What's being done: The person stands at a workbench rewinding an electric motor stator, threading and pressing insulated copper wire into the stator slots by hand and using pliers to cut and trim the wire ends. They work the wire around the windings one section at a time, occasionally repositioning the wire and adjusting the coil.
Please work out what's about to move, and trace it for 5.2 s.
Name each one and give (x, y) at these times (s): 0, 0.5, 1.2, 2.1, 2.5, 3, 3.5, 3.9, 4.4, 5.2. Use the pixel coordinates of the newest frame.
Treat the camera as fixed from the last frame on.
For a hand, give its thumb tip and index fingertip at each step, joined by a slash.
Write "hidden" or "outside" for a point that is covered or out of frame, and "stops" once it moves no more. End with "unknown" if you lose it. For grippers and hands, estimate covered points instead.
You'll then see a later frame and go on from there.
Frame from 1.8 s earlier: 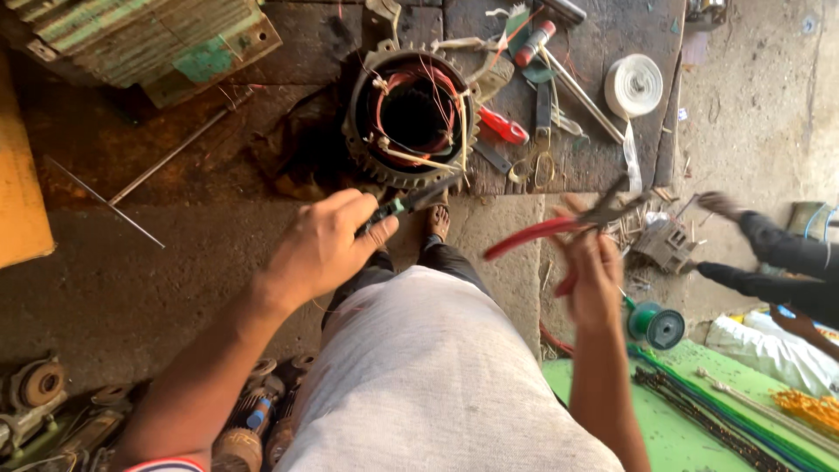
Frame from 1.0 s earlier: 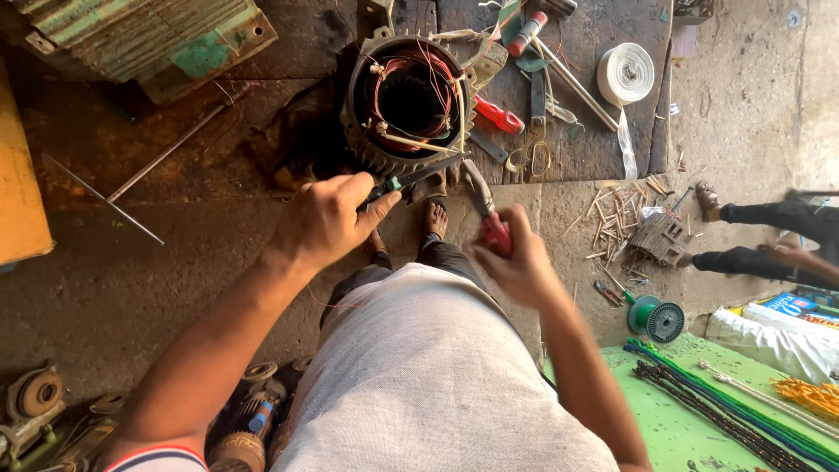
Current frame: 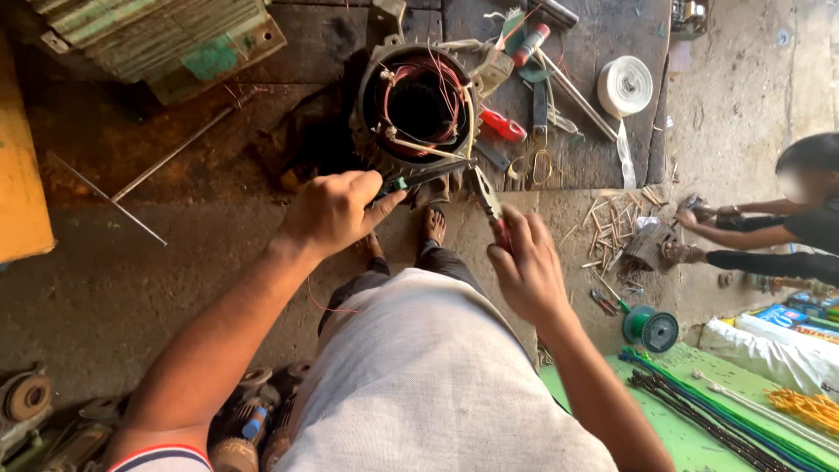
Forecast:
red-handled combination pliers: (493, 214) (503, 231) (490, 235) (491, 236) (483, 225) (538, 198) (555, 110) (557, 107) stops
teal and black needle-nose pliers: (405, 182) (403, 180) (403, 182) (402, 181) (399, 187) (334, 246) (280, 116) (308, 102) stops
left hand: (406, 194)/(366, 200) (405, 190)/(362, 196) (407, 190)/(369, 195) (407, 188)/(368, 194) (411, 191)/(372, 198) (350, 238)/(337, 231) (326, 101)/(297, 90) (407, 103)/(406, 93) (528, 104)/(528, 73) (481, 131)/(464, 117)
right hand: (493, 248)/(507, 207) (494, 257)/(496, 244) (494, 249)/(481, 251) (487, 251)/(481, 244) (473, 243)/(485, 249) (535, 209)/(549, 208) (554, 104)/(568, 88) (567, 30)/(560, 16) (543, 50)/(537, 40) (488, 125)/(475, 100)

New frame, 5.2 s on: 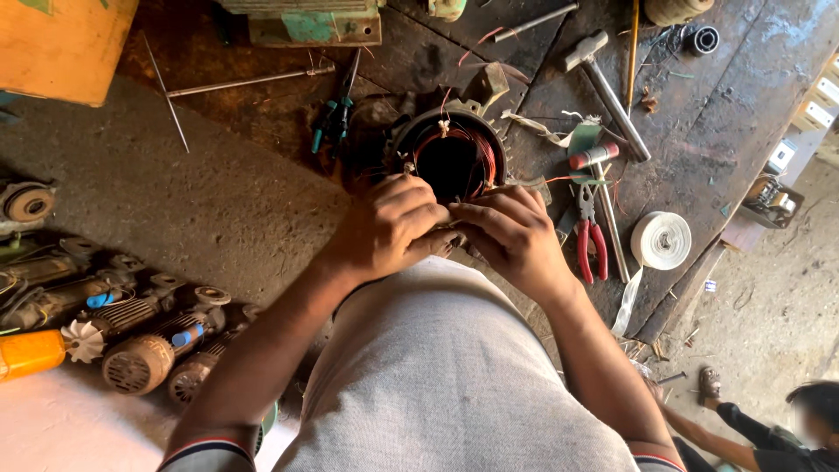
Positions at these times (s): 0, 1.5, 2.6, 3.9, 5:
left hand: (449, 237)/(441, 214) (433, 220)/(427, 207) (433, 213)/(431, 204) (455, 215)/(460, 209) (466, 214)/(465, 206)
right hand: (460, 235)/(456, 206) (459, 219)/(467, 208) (467, 226)/(471, 213) (484, 226)/(487, 217) (494, 223)/(496, 213)

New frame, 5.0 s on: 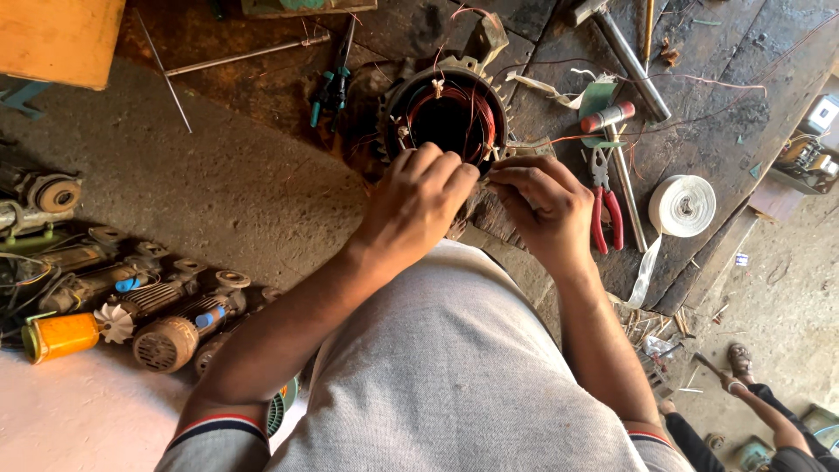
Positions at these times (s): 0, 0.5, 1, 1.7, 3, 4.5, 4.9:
motor stator with copper windings: (443, 125) (446, 128) (444, 128) (433, 147) (426, 151) (460, 126) (463, 122)
left hand: (464, 179)/(463, 170) (422, 189)/(432, 184) (424, 196)/(438, 187) (397, 189)/(403, 181) (363, 187)/(374, 174) (433, 109)/(411, 84) (459, 120)/(435, 75)
right hand: (494, 186)/(494, 174) (501, 179)/(501, 175) (497, 157)/(498, 155) (443, 149)/(458, 131) (427, 160)/(426, 119) (558, 70)/(531, 36) (597, 70)/(548, 45)

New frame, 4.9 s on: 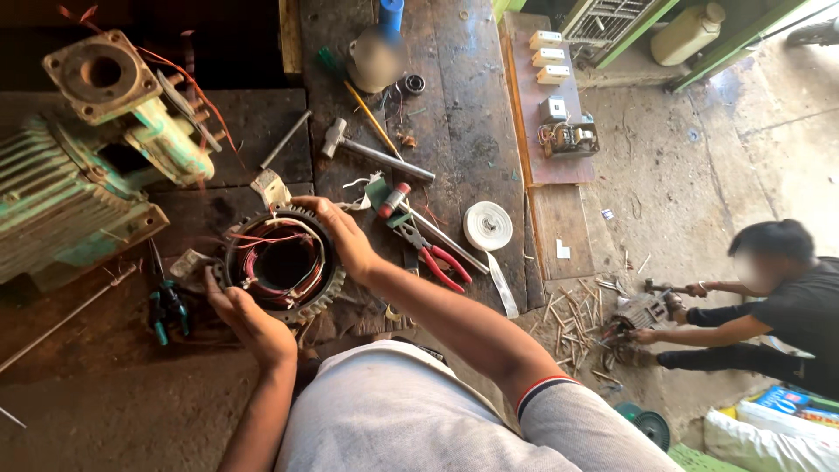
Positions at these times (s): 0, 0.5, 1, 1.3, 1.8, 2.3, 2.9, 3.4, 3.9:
motor stator with copper windings: (281, 260) (264, 271) (282, 272) stops
left hand: (224, 276)/(200, 251) (199, 276)/(199, 249) (165, 324)/(149, 298) (176, 318)/(162, 300) (193, 351)/(184, 351) outside/(15, 428) (170, 297)/(166, 294) (265, 265)/(264, 251) (285, 228)/(292, 232)
right hand: (311, 187)/(277, 186) (302, 236)/(301, 205) (317, 192)/(300, 178) (293, 256)/(309, 262) (226, 318)/(221, 295) (230, 308)/(220, 305) (289, 277)/(296, 270) (280, 302)/(274, 294) (373, 213)/(353, 214)

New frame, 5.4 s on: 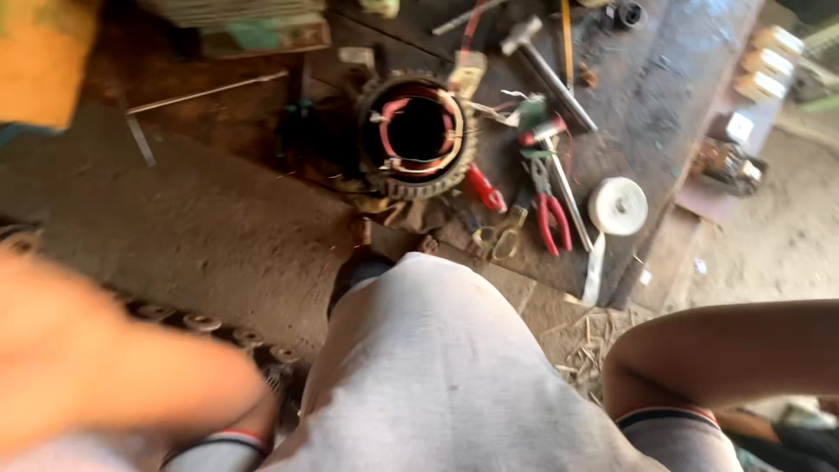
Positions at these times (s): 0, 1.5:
left hand: outside/(53, 308) (428, 239)/(426, 227)
right hand: outside/(800, 140) (549, 215)/(549, 208)

